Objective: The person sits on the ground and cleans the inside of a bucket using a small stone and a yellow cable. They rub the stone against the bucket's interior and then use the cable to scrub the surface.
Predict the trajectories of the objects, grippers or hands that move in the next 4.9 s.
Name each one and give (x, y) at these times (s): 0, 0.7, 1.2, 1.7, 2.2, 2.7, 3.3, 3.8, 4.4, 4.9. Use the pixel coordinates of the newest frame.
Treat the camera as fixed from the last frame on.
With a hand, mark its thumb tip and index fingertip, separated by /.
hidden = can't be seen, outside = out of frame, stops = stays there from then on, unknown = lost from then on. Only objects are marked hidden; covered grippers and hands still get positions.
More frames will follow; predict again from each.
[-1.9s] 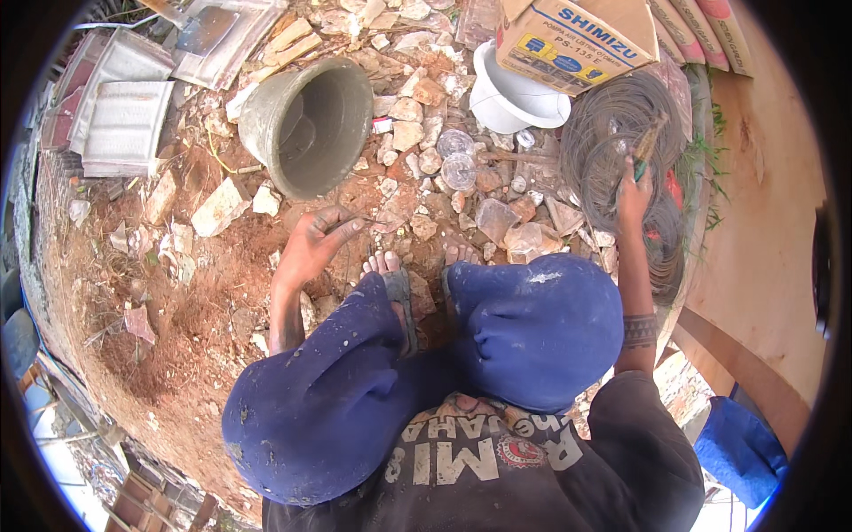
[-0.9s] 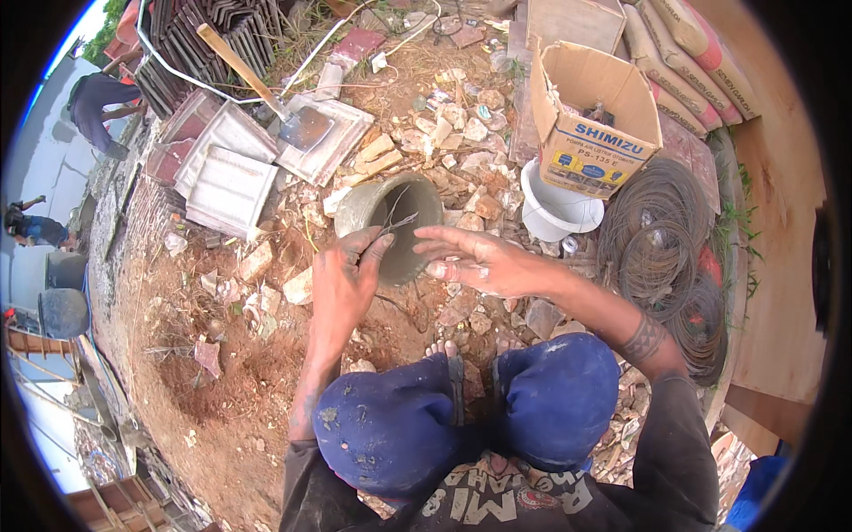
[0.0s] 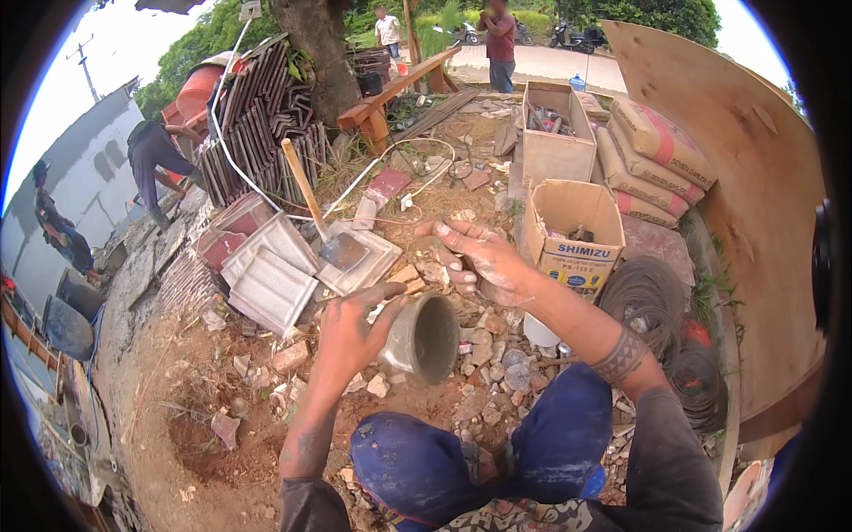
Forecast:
piece of thin twisted wire: (406, 289) (464, 388) (471, 404) (461, 334) (458, 343) (433, 335) (482, 331) (473, 335) (481, 343) (484, 261)
left hand: (397, 299)/(398, 289) (458, 395)/(454, 386) (463, 398)/(468, 417) (454, 335)/(459, 324) (451, 342)/(448, 342) (425, 327)/(423, 322) (457, 328)/(456, 328) (447, 324)/(446, 318) (468, 346)/(470, 321) (473, 266)/(464, 269)
right hand: (442, 229)/(419, 237) (472, 400)/(488, 411) (485, 418)/(492, 427) (472, 344)/(478, 365) (464, 352)/(469, 364) (437, 344)/(426, 347) (507, 329)/(497, 342) (500, 343)/(495, 357) (496, 360)/(488, 365) (493, 277)/(497, 270)

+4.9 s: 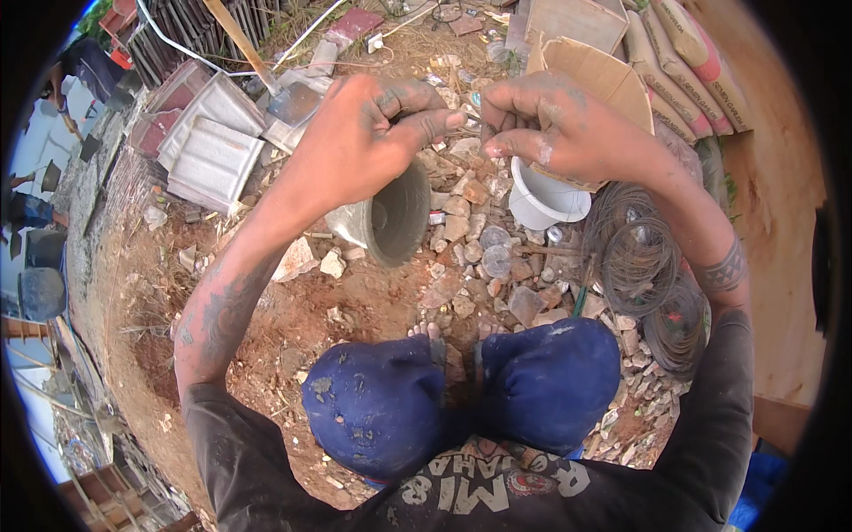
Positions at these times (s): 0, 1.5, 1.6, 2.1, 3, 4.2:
piece of thin twisted wire: (473, 117) (449, 277) (421, 292) (414, 286) (454, 304) (443, 246)
left hand: (451, 124)/(435, 127) (433, 295)/(429, 279) (400, 295)/(411, 280) (398, 312)/(418, 282) (459, 286)/(467, 282) (445, 250)/(450, 253)
right hand: (486, 147)/(493, 134) (692, 161)/(699, 172) (702, 214)/(704, 220) (691, 273)/(681, 278) (615, 336)/(617, 334) (472, 231)/(451, 211)

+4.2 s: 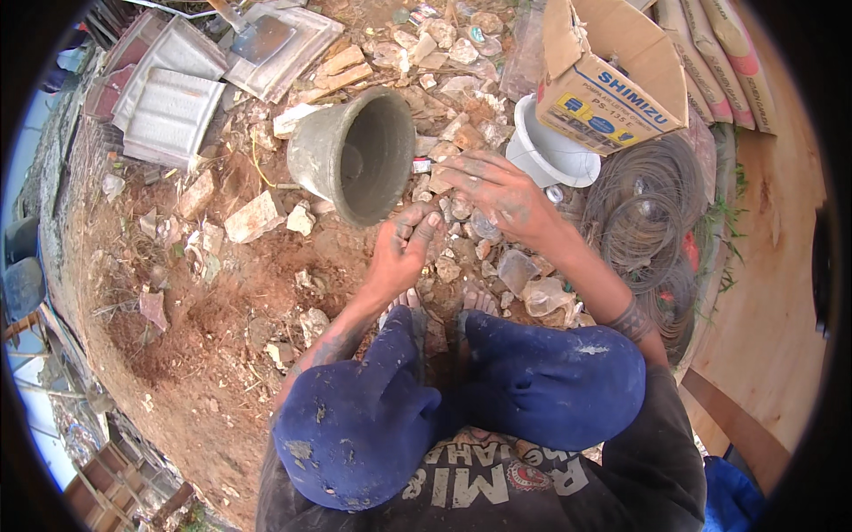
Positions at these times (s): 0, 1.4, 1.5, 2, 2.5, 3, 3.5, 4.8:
grey cement-coated bucket: (353, 154) (380, 173) (404, 198) (417, 220) (419, 217) (419, 217) (412, 218) (416, 225)
piece of thin twisted wire: (434, 213) (467, 215) (462, 216) (439, 260) (385, 251) (416, 278) (412, 274) (395, 242)
left hand: (436, 219)/(442, 222) (319, 142)/(313, 111) (335, 169)/(325, 145) (348, 199)/(330, 174) (373, 233)/(380, 237) (361, 222)/(373, 221) (348, 203)/(343, 201) (343, 190)/(342, 180)
right hand: (472, 198)/(447, 173) (464, 191)/(437, 201) (459, 188)/(430, 207) (420, 212)/(408, 220) (381, 246)/(379, 243) (376, 230)/(371, 240) (365, 214)/(359, 220) (366, 197)/(362, 201)

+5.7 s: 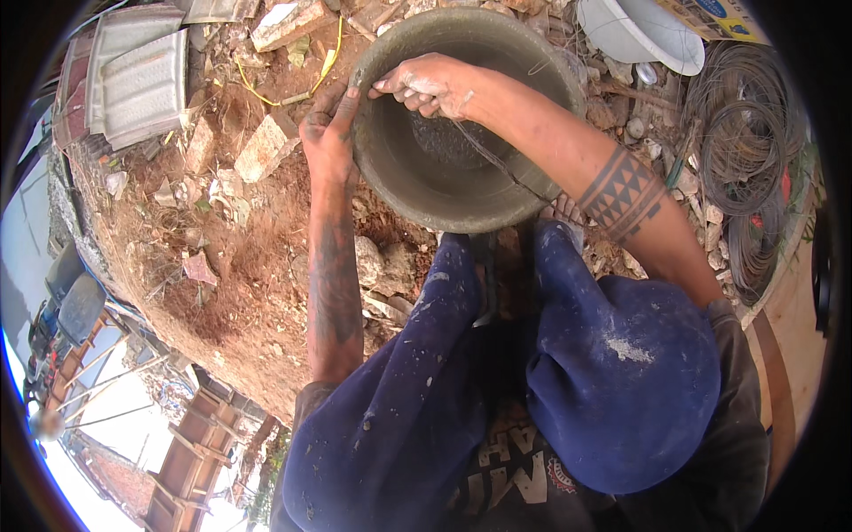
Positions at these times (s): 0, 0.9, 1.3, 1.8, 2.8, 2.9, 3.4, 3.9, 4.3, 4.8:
piece of thin twisted wire: (477, 144) (462, 161) (461, 161) (482, 189) (475, 153) (477, 155) (444, 156) (466, 180) (476, 174) (470, 161)
left hand: (353, 91)/(353, 79) (353, 96)/(346, 84) (348, 98)/(348, 85) (353, 101)/(350, 90) (350, 104)/(346, 92) (351, 102)/(347, 90) (350, 106)/(344, 95) (357, 106)/(350, 94) (358, 97)/(352, 83) (351, 93)/(337, 80)
right hand: (373, 88)/(373, 98) (372, 90)/(368, 100) (377, 91)/(375, 103) (377, 93)/(387, 103) (374, 93)/(368, 111) (376, 96)/(374, 112) (380, 106)/(386, 111) (379, 100)/(382, 110) (378, 96)/(389, 104) (385, 87)/(380, 106)

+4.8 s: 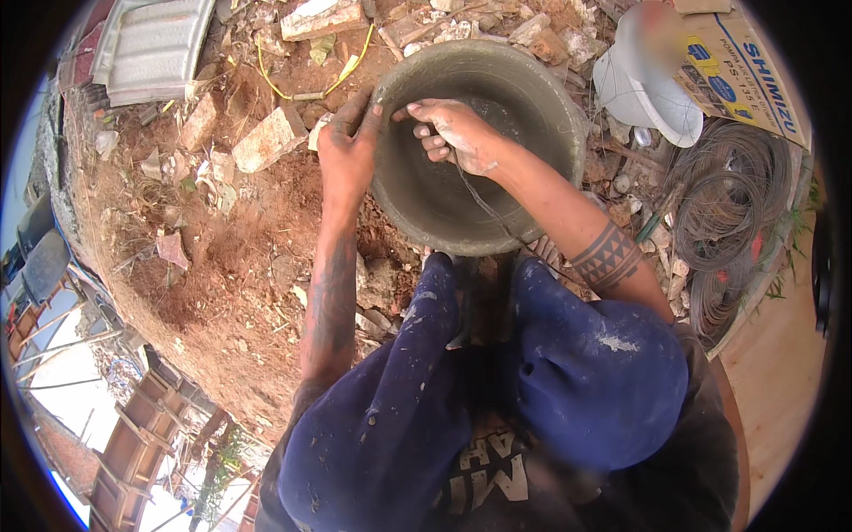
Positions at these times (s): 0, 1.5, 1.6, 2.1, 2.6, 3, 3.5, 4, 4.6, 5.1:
grey cement-coated bucket: (477, 146) (459, 139) stops
green-handled pliers: (658, 213) (658, 213) (658, 213) (652, 225) (675, 232) (748, 285) (738, 320) (619, 293) (616, 300) (626, 312)
piece of thin twisted wire: (474, 194) (519, 248) (520, 246) (489, 252) (493, 242) (497, 242) (561, 259) (570, 275) (571, 275) (575, 283)
left hand: (378, 107)/(364, 90) (521, 226)/(517, 206) (533, 220)/(530, 200) (501, 199)/(512, 211) (500, 205)/(514, 218) (507, 207)/(519, 219) (558, 263)/(563, 258) (522, 268)/(560, 264) (533, 265)/(566, 257) (535, 272)/(570, 268)
right hand: (409, 108)/(400, 125) (521, 211)/(512, 198) (524, 200)/(515, 191) (676, 191)/(680, 199) (683, 213)/(695, 218) (766, 282)/(771, 287) (769, 326)/(748, 303) (604, 309)/(601, 302) (598, 313)/(589, 283) (610, 306)/(603, 338)

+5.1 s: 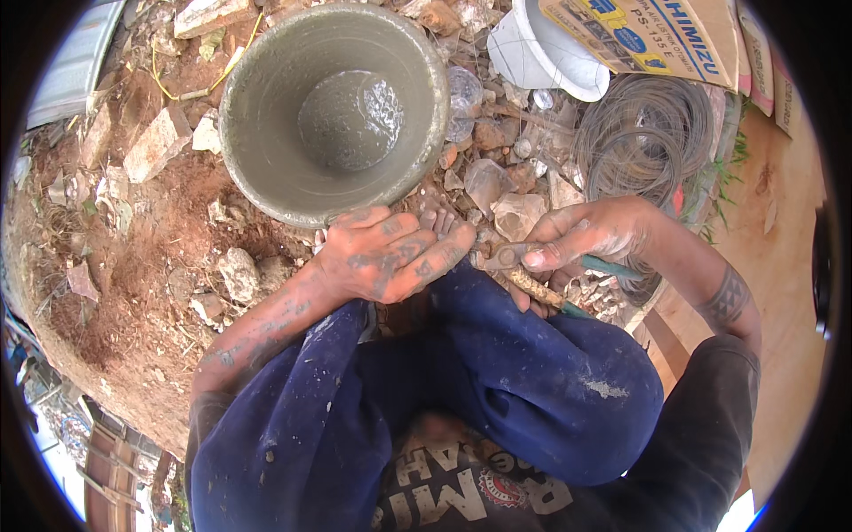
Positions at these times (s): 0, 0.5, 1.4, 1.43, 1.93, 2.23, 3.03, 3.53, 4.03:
green-handled pliers: (543, 270) (523, 243) (529, 252) (530, 253) (588, 219) (610, 234) hidden hidden hidden
piece of thin twisted wire: (474, 242) (450, 212) (464, 204) (465, 205) (417, 184) (313, 190) (338, 192) (358, 177) (261, 91)
left hand: (425, 237)/(465, 225) (407, 218)/(440, 193) (407, 221)/(440, 199) (407, 222)/(442, 201) (397, 167)/(413, 174) (325, 105)/(361, 105) (353, 162)/(318, 89) (237, 127)/(205, 98) (243, 110)/(230, 79)
right hand: (520, 261)/(521, 300) (499, 229)/(526, 282) (514, 256)/(492, 252) (514, 258)/(493, 248) (573, 209)/(575, 209) (593, 206)/(598, 200) (360, 130)/(353, 128) (285, 100)/(280, 115) (264, 92)/(263, 96)

